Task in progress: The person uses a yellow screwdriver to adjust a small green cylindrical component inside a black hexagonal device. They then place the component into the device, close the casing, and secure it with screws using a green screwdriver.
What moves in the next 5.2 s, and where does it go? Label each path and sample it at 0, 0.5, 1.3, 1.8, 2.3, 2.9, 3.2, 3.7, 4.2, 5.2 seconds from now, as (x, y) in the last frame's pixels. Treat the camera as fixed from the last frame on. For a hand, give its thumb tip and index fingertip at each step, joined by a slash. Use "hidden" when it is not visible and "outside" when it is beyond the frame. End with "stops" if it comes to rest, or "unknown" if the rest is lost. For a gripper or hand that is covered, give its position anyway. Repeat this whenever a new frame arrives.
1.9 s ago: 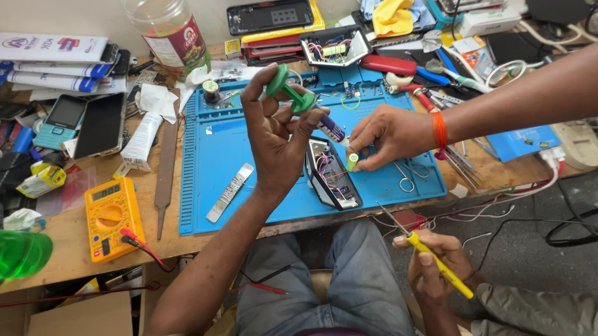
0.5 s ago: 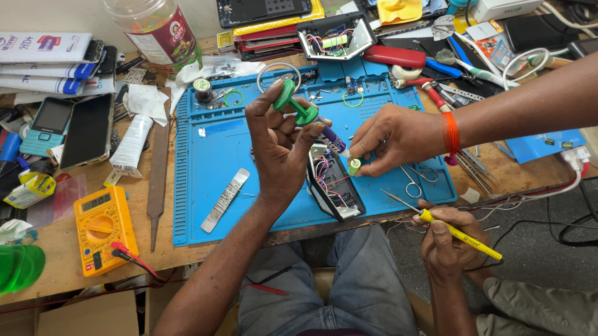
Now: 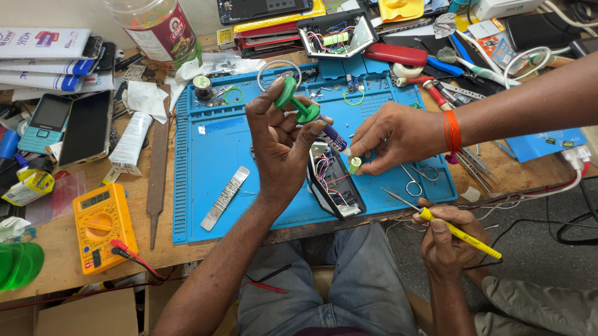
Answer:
flux syringe with green plunger: (320, 124) (320, 125) (320, 126) (207, 104) (200, 148) (182, 170) stops
yellow soldering iron: (447, 226) (446, 225) (444, 226) (453, 235) (412, 283) (296, 243) (297, 241) (298, 240) (426, 238) (416, 211)
left hand: (322, 125)/(282, 87) (323, 125)/(283, 88) (322, 127)/(284, 91) (195, 97)/(130, 66) (211, 153)/(206, 125) (205, 208)/(195, 192) (203, 208)/(193, 193) (207, 207)/(197, 191) (264, 225)/(247, 196) (327, 170)/(312, 175)
right hand: (366, 175)/(351, 163) (365, 174)/(350, 162) (367, 175)/(351, 163) (372, 181)/(355, 167) (345, 180)/(333, 162) (282, 233)/(278, 222) (284, 232)/(280, 222) (283, 230)/(280, 220) (409, 228)/(418, 214) (401, 200)/(406, 191)

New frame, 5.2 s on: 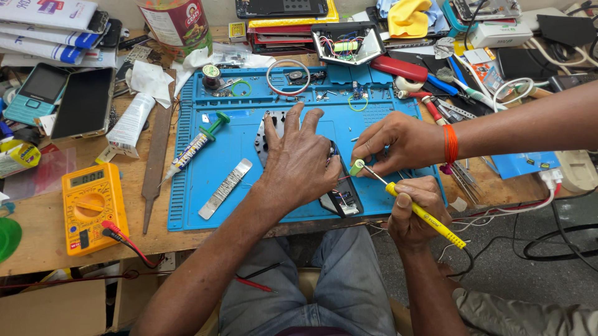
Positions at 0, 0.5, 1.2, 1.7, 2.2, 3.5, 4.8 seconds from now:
left hand: (333, 163)/(317, 167) (333, 164)/(323, 165) (339, 163)/(336, 158) (342, 163)/(342, 159) (343, 162)/(346, 162) stops
right hand: (401, 195)/(406, 188) (404, 194)/(407, 189) (404, 193)/(406, 189) (405, 192)/(406, 189) (414, 191)/(413, 189) (406, 190)/(406, 188) (406, 191)/(405, 187)

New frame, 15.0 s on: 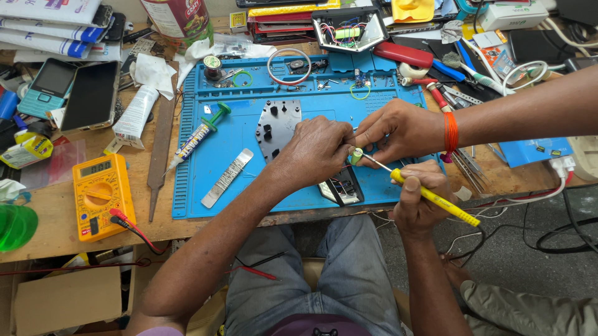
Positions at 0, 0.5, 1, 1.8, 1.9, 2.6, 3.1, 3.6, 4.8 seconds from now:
yellow soldering iron: (422, 191) (419, 189) (419, 189) (422, 189) (422, 189) (422, 188) (502, 270) (481, 287) outside
left hand: (347, 148)/(347, 151) (348, 148)/(346, 151) (345, 147)/(347, 151) (348, 147)/(348, 151) (348, 147)/(348, 151) (348, 148)/(347, 151) (346, 147)/(345, 150) (347, 144)/(346, 142) (284, 234)/(250, 214)
right hand: (412, 178)/(410, 175) (409, 176)/(407, 175) (409, 175)/(407, 174) (412, 176)/(409, 175) (411, 177)/(408, 176) (413, 175)/(411, 174) (508, 261)/(494, 254) (471, 270)/(491, 276) outside

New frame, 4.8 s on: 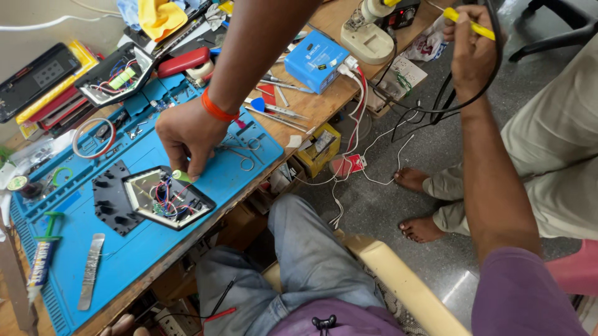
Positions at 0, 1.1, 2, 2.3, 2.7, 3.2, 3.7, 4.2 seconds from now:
small green cylindrical battery: (182, 176) (182, 176) (177, 181) (160, 192) (159, 212) (156, 222) (155, 229) (144, 219)
black hexagonal device with wires: (168, 198) (163, 197) (139, 211) (135, 219) (134, 225) (135, 231) (132, 233) (128, 231)
left hand: (167, 279)/(128, 287) (203, 225)/(93, 181) (181, 230)/(56, 228) (183, 239)/(46, 254) (181, 242)/(44, 268) (183, 252)/(36, 286) (180, 256)/(37, 283) (176, 251)/(44, 264)
right hand: (464, 14)/(457, 10) (186, 179)/(177, 172) (147, 187)/(116, 169) (121, 204)/(85, 178) (112, 230)/(90, 201) (106, 243)/(88, 213) (99, 253)/(78, 225) (104, 241)/(96, 221)

